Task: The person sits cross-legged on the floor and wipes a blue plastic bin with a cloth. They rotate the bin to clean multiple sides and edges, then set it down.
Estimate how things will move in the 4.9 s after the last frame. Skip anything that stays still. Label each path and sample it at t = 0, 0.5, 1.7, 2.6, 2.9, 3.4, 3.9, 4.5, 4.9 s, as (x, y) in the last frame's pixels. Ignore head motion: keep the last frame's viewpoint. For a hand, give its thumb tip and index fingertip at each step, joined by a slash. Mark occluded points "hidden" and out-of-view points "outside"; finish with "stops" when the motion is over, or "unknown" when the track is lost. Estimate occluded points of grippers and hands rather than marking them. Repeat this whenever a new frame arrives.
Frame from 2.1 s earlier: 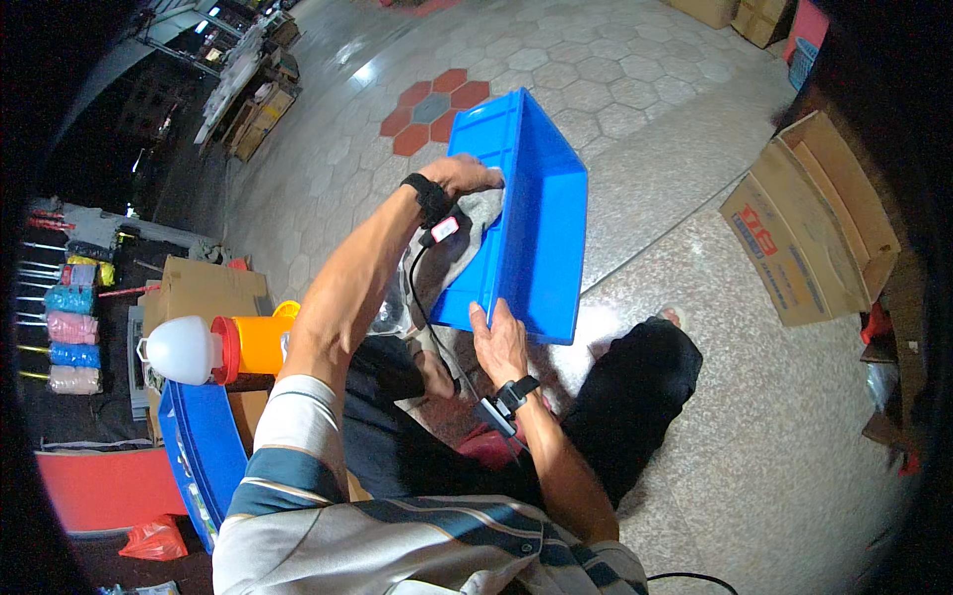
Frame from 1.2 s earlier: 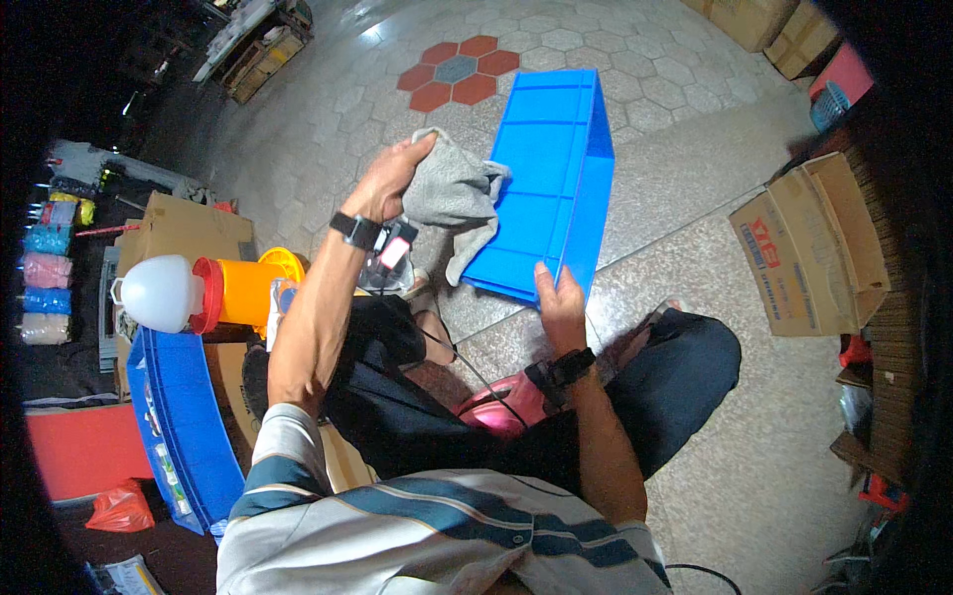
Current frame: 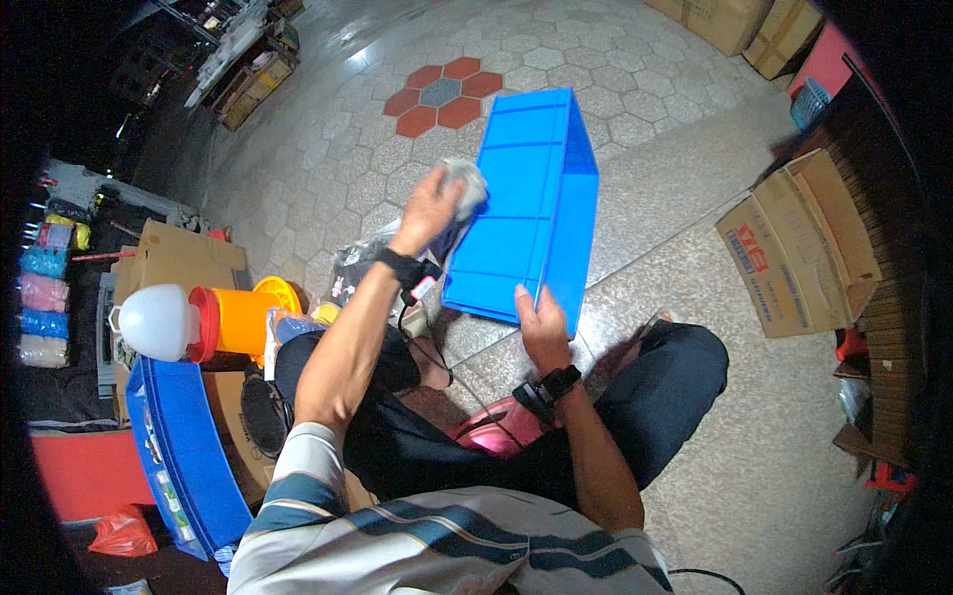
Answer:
blue plastic bin: (529, 205) (528, 205) (524, 210) (524, 208) (522, 207) (523, 208) (524, 204) (516, 213) (509, 215)
grey cloth: (463, 190) (467, 182) (438, 225) (464, 165) (464, 169) (448, 222) (431, 245) (431, 266) (446, 276)
left hand: (459, 181)/(449, 178) (469, 184)/(457, 181) (443, 204)/(447, 208) (466, 163)/(456, 151) (467, 162)/(458, 164) (464, 216)/(446, 204) (429, 214)/(435, 221) (435, 228)/(440, 224) (452, 257)/(431, 237)
right hand: (519, 290)/(523, 296) (512, 291)/(520, 306) (533, 285)/(536, 302) (531, 284)/(537, 303) (532, 286)/(537, 307) (536, 282)/(539, 302) (540, 280)/(544, 298) (532, 277)/(542, 297) (519, 280)/(531, 299)

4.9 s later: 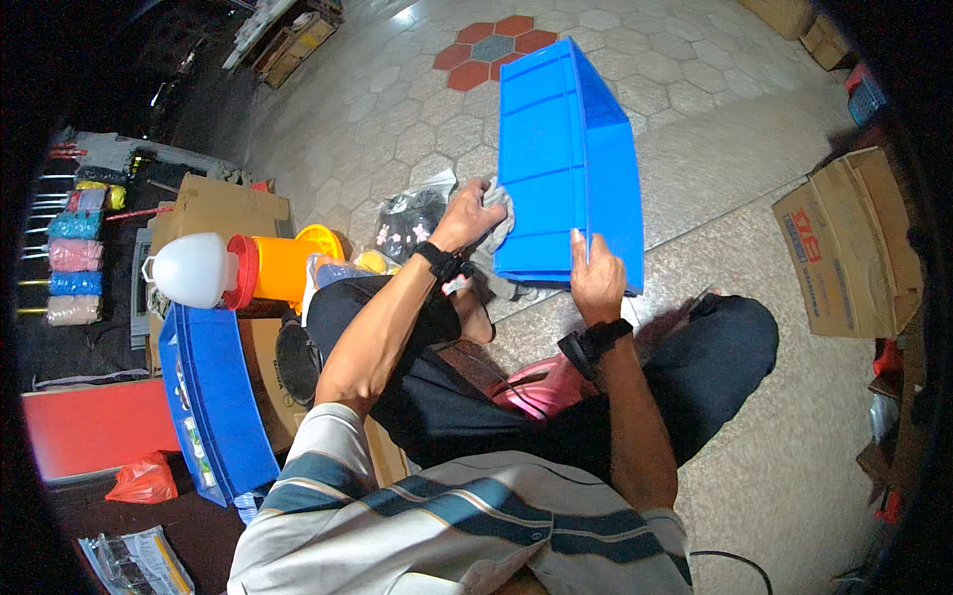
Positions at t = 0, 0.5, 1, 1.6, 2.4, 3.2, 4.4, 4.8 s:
blue plastic bin: (566, 167) (572, 179) (576, 181) (571, 180) (573, 192) stops
grey cloth: (496, 226) (504, 237) (487, 270) (506, 246) (508, 280) (505, 277) (503, 263) (506, 270)
left hand: (504, 207)/(482, 186) (508, 209)/(493, 213) (495, 233)/(487, 238) (509, 218)/(497, 221) (518, 251)/(523, 259) (516, 242)/(510, 251) (509, 229)/(508, 238) (513, 232)/(512, 232)
right hand: (573, 234)/(584, 256) (562, 248)/(578, 263) (564, 248)/(581, 265) (562, 251)/(579, 264) (560, 265)/(579, 277) (564, 265)/(583, 281) (563, 260)/(579, 277) (558, 265)/(574, 283)

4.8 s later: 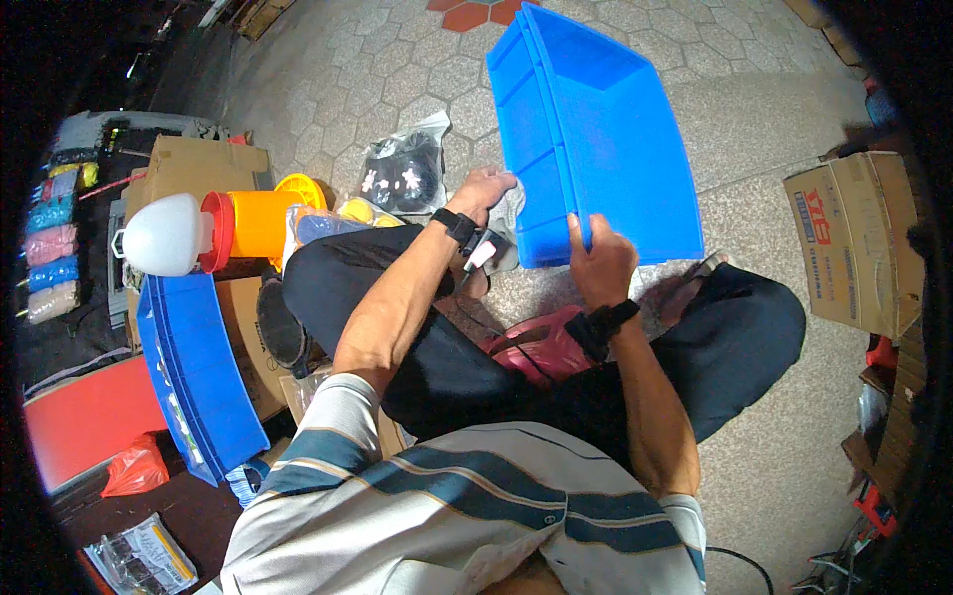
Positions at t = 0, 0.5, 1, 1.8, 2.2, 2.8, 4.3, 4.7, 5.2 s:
grey cloth: (505, 220) (499, 249) (503, 228) (492, 237) (512, 241) (480, 227) (507, 223) (486, 227) (491, 222)
left hand: (514, 179)/(512, 179) (515, 216)/(490, 225) (518, 209)/(513, 215) (504, 223)/(507, 217) (525, 229)/(520, 235) (478, 193)/(466, 183) (513, 204)/(500, 208) (474, 180)/(476, 178) (488, 180)/(486, 180)
right hand: (570, 219)/(586, 239) (574, 226)/(591, 244) (579, 224)/(595, 242) (588, 223)/(606, 239) (582, 221)/(600, 239) (575, 222)/(592, 238) stops

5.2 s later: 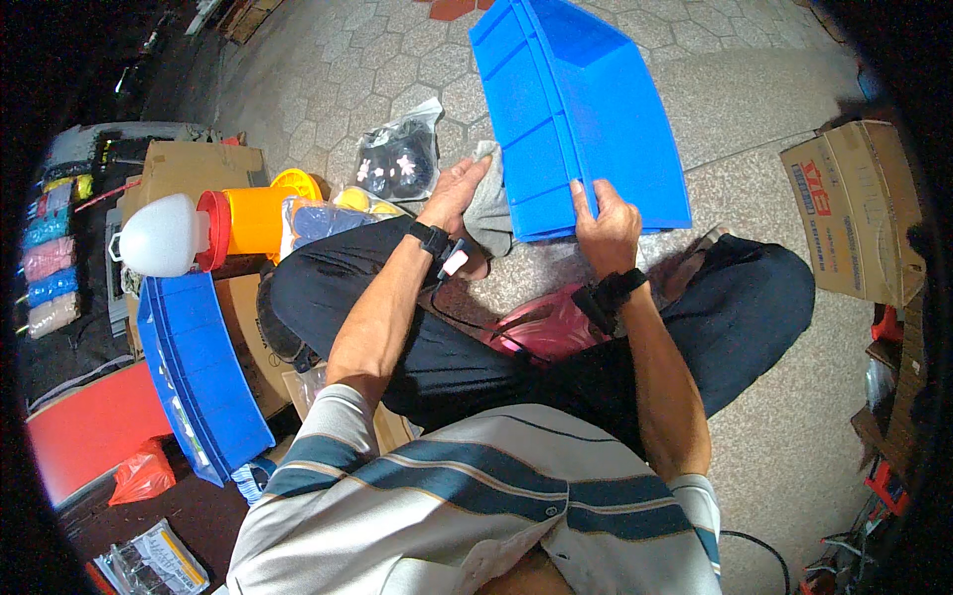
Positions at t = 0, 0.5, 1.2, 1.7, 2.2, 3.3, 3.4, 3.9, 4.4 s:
grey cloth: (488, 202) (496, 201) (505, 212) (501, 212) (500, 212) (535, 239) (532, 234) (538, 234) (551, 232)
left hand: (483, 160)/(481, 161) (506, 160)/(503, 159) (510, 182)/(498, 191) (508, 170)/(500, 177) (517, 184)/(506, 190) (556, 224)/(551, 225) (554, 228)/(541, 225) (555, 224)/(544, 225) (563, 220)/(553, 218)
right hand: (573, 184)/(592, 204) (569, 189)/(588, 206) (571, 193)/(589, 211) (568, 195)/(588, 207) (593, 199)/(609, 205) (606, 203)/(623, 204) (609, 204)/(626, 203) (607, 200)/(623, 202) (619, 197)/(637, 203)

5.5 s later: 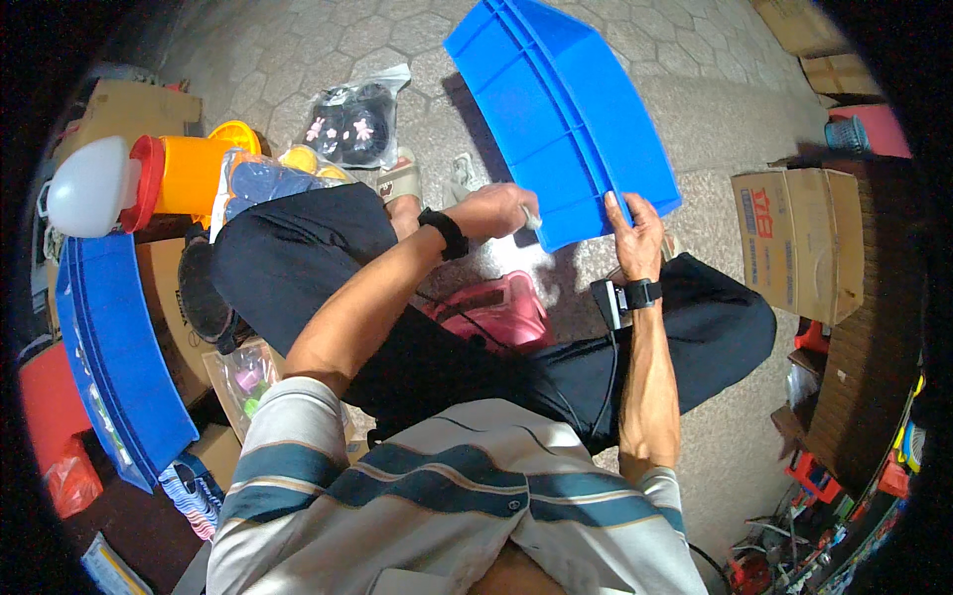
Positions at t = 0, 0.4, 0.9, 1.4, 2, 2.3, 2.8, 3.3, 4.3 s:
blue plastic bin: (561, 122) (561, 121) (559, 122) (547, 123) (549, 127) (546, 126) (545, 128) (547, 127) (540, 110)
grey cloth: (527, 220) (506, 211) (506, 229) (495, 216) (514, 236) (494, 247) (515, 236) (498, 223) (511, 226)
left hand: (520, 216)/(530, 217) (524, 198)/(518, 203) (528, 208)/(507, 210) (514, 203)/(501, 193) (520, 223)/(530, 220) (503, 223)/(501, 220) (514, 215)/(531, 214) (507, 191)/(499, 189) (533, 218)/(511, 219)
right hand: (607, 197)/(614, 203) (606, 195)/(612, 203) (593, 197)/(603, 203) (585, 205)/(597, 205) (588, 200)/(599, 202) (592, 203)/(601, 206) (591, 203)/(600, 207) stops

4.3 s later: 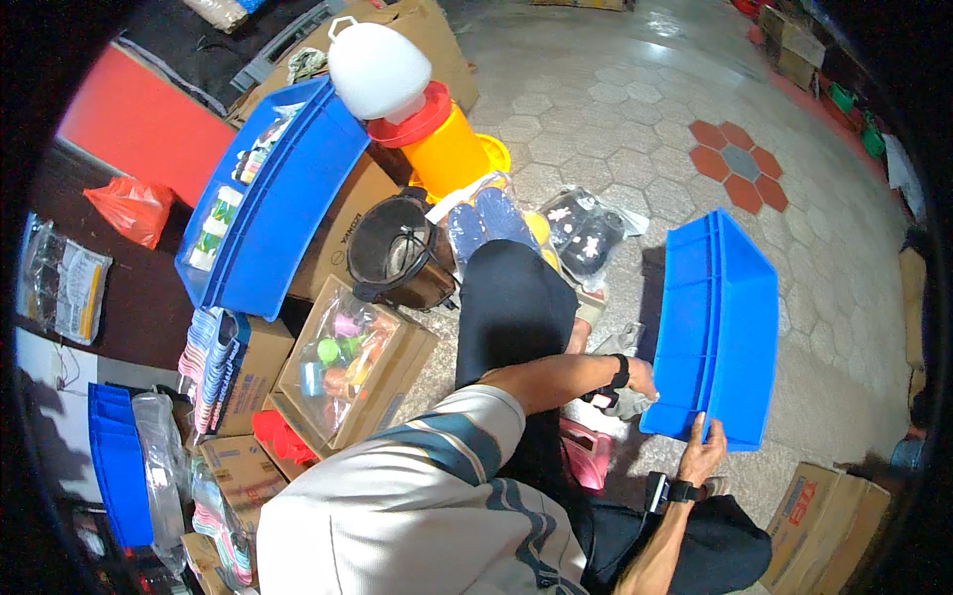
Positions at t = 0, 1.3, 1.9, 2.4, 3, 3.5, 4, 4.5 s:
blue plastic bin: (715, 333) (726, 339) (730, 337) (741, 337) (739, 341) (739, 344) stops
grey cloth: (631, 399) (623, 370) (633, 376) (632, 366) (626, 387) (620, 376) (610, 367) (616, 377)
left hand: (652, 404)/(634, 393) (650, 372)/(641, 368) (660, 368)/(651, 368) (663, 359)/(648, 354) (651, 376)/(641, 383) (651, 358)/(641, 346) (644, 328)/(632, 326) (654, 362)/(634, 364)
right hand: (700, 417)/(704, 425) (718, 411)/(708, 436) (723, 403)/(712, 430) (726, 386)/(712, 411) (723, 389)/(710, 410) (713, 381)/(700, 407) stops

